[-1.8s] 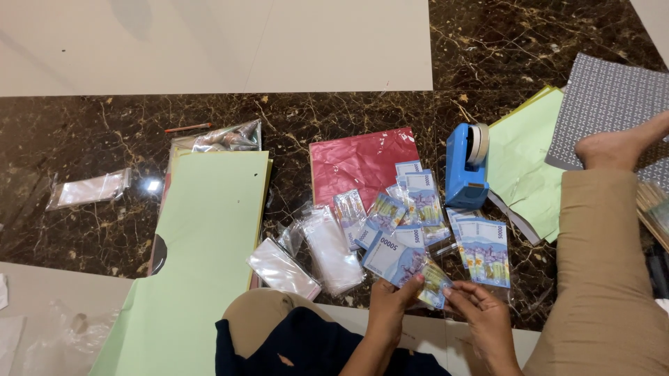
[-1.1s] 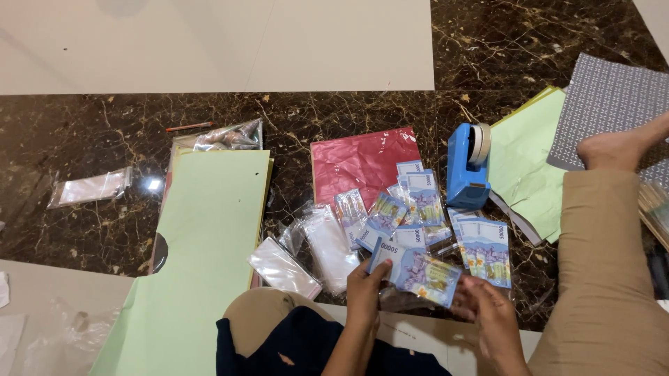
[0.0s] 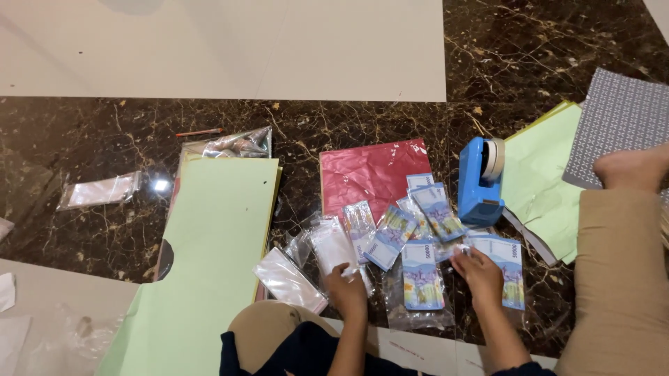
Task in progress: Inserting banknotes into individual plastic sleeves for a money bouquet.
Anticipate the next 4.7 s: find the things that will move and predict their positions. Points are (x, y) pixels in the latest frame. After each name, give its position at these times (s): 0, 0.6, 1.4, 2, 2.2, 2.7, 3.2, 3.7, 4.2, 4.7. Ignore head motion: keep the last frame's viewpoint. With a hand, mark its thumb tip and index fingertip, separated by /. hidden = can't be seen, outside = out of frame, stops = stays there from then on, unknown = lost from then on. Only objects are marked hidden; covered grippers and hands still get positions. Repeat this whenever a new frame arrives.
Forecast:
blue 50000 banknote: (422, 275) (430, 268) (456, 301) (460, 294) (454, 298) (496, 294) (476, 309) (471, 318) (468, 319) (456, 311)
clear plastic sleeve: (336, 249) (340, 256) (385, 300) (417, 301) (422, 302) (383, 283) (385, 283) (389, 288) (402, 288) (411, 289)
left hand: (355, 272)/(349, 265) (336, 278)/(328, 277) (390, 287)/(391, 282) (429, 297)/(416, 291) (426, 299)/(423, 299) (393, 281)/(381, 283) (395, 278)/(386, 282) (410, 288)/(396, 278) (426, 299)/(411, 276) (425, 299)/(406, 273)
right hand: (455, 252)/(469, 248) (434, 284)/(448, 284) (488, 289)/(451, 290) (461, 297)/(459, 298) (449, 302)/(448, 298) (493, 295)/(495, 279) (468, 305)/(466, 286) (464, 309)/(458, 292) (467, 312)/(462, 293) (459, 308)/(469, 275)

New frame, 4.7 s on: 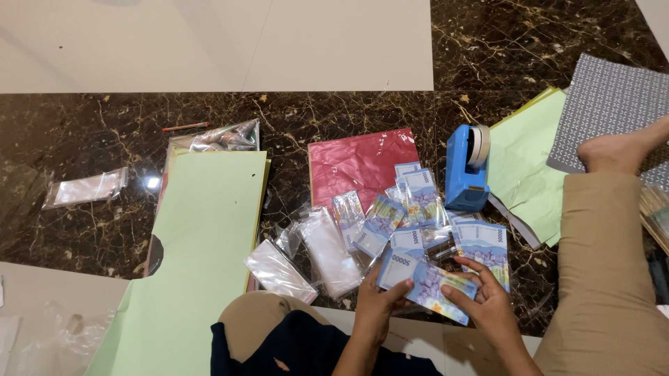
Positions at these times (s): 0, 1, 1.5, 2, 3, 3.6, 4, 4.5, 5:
blue 50000 banknote: (426, 286) (416, 280) (415, 279) (411, 284) (395, 277) (394, 275) (395, 276) (400, 249) (422, 208)
clear plastic sleeve: (397, 274) (404, 275) (406, 276) (408, 283) (395, 277) (394, 275) (395, 276) (400, 249) (422, 208)
left hand: (412, 284)/(394, 260) (409, 276)/(405, 278) (412, 280)/(404, 271) (387, 269)/(384, 258) (398, 274)/(392, 261) (405, 278)/(401, 264) (405, 276)/(403, 266) (381, 262)/(379, 256) (369, 262)/(366, 254)
right hand: (445, 291)/(456, 259) (435, 289)/(440, 282) (428, 292)/(435, 280) (422, 298)/(424, 288) (435, 296)/(432, 285) (435, 294)/(432, 286) (437, 294)/(434, 282) (434, 279)/(439, 267) (435, 267)/(455, 255)

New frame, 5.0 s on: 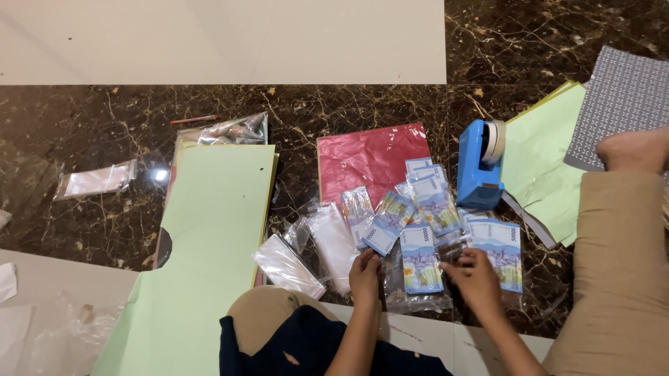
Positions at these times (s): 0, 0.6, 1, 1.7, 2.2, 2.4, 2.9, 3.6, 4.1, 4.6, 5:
blue 50000 banknote: (420, 259) (421, 260) (425, 272) (461, 276) (465, 269) (440, 297) (455, 274) (476, 301) (432, 309) (424, 308) (420, 299)
clear plastic sleeve: hidden (332, 242) (332, 242) (334, 243) (369, 270) (405, 290) (389, 272) (368, 264) (365, 253) (370, 249) (383, 248)
left hand: (376, 258)/(373, 250) (375, 247)/(358, 248) (389, 254)/(395, 261) (327, 258)/(319, 255) (379, 286)/(381, 256) (396, 309)/(405, 269) (372, 248)/(387, 245) (382, 258)/(356, 249) (374, 252)/(371, 254) (376, 253)/(371, 251) (385, 256)/(377, 246)
right hand: (442, 265)/(463, 253) (430, 277)/(444, 266) (437, 287)/(447, 276) (468, 283)/(474, 281) (468, 278)/(458, 268) (486, 261)/(456, 254) (452, 268)/(452, 266) (467, 282)/(471, 267) (443, 298)/(445, 276) (436, 302)/(438, 277) (435, 301)/(436, 277)

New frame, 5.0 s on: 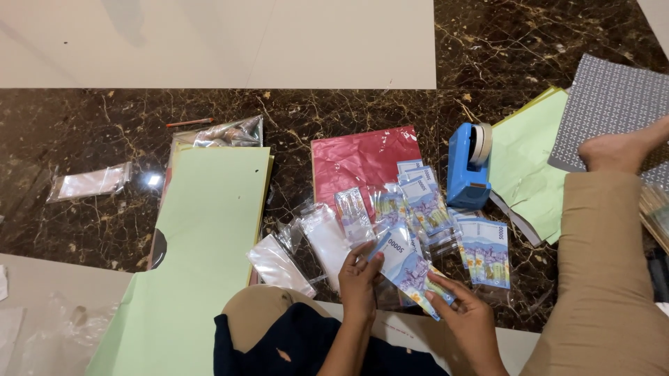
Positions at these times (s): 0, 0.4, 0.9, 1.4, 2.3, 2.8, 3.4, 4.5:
blue 50000 banknote: (412, 273) (407, 271) (406, 270) (412, 274) (397, 272) (398, 270) (396, 267) (415, 257)
clear plastic sleeve: (378, 245) (392, 251) (397, 257) (406, 266) (397, 272) (398, 270) (396, 267) (415, 257)
left hand: (381, 254)/(373, 244) (388, 260)/(381, 252) (397, 266)/(389, 252) (399, 265)/(395, 255) (386, 263)/(375, 248) (394, 265)/(383, 248) (401, 270)/(392, 255) (350, 239)/(356, 237)
right hand: (429, 296)/(430, 273) (423, 293)/(423, 273) (422, 292)/(429, 268) (423, 289)/(426, 281) (426, 295)/(429, 277) (430, 292)/(429, 281) (432, 292)/(432, 280) (447, 276)/(451, 263)

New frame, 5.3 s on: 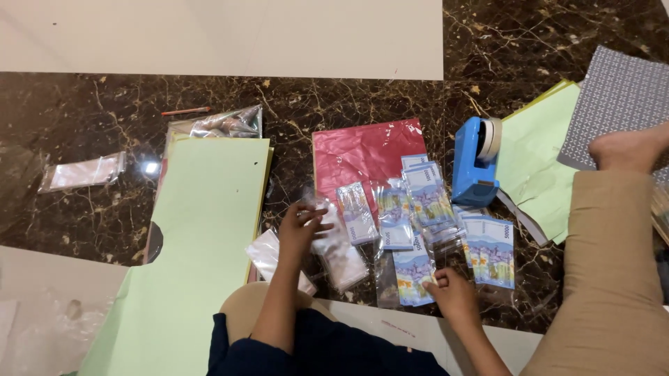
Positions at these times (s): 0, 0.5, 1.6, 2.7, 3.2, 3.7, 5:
blue 50000 banknote: (414, 272) (455, 259) (422, 257) (430, 276) (419, 283) (427, 273) (437, 270)
clear plastic sleeve: (319, 219) (371, 264) (415, 295) (412, 260) (410, 282) (407, 271) (374, 263)
left hand: (320, 218)/(312, 211) (383, 248)/(378, 222) (411, 280)/(409, 279) (411, 279)/(429, 268) (394, 262)/(391, 253) (418, 274)/(419, 262) (392, 258)/(376, 239)
right hand: (425, 283)/(433, 278) (482, 272)/(476, 254) (437, 287)/(439, 274) (441, 280)/(437, 271) (435, 291)/(429, 278) (443, 281)/(440, 272) (449, 285)/(454, 258)

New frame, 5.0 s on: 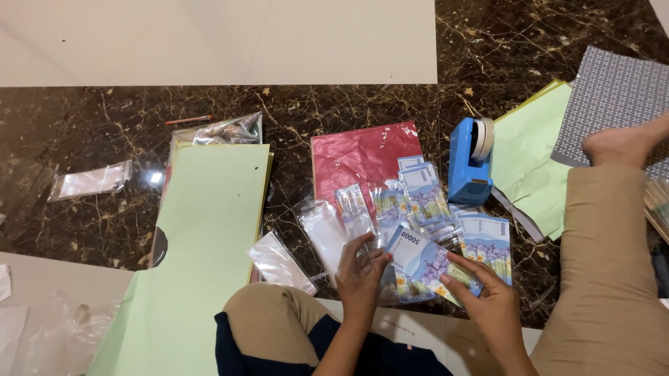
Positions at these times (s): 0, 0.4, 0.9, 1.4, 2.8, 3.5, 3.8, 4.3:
blue 50000 banknote: (433, 265) (434, 269) (436, 271) (434, 272) (423, 272) (420, 270) (416, 269) (412, 267)
clear plastic sleeve: (368, 256) (368, 257) (368, 259) (390, 259) (413, 267) stops
left hand: (389, 256)/(373, 237) (393, 258)/(380, 239) (404, 266)/(388, 242) (418, 275)/(402, 246) (400, 266)/(384, 236) (408, 269)/(395, 242) (410, 271)/(405, 251) (414, 271)/(406, 249)
right hand: (445, 280)/(449, 253) (445, 283)/(450, 254) (448, 284)/(454, 255) (443, 278)/(458, 243) (450, 283)/(454, 264) (446, 283)/(453, 266) (446, 284)/(452, 264) (448, 279)/(451, 271)

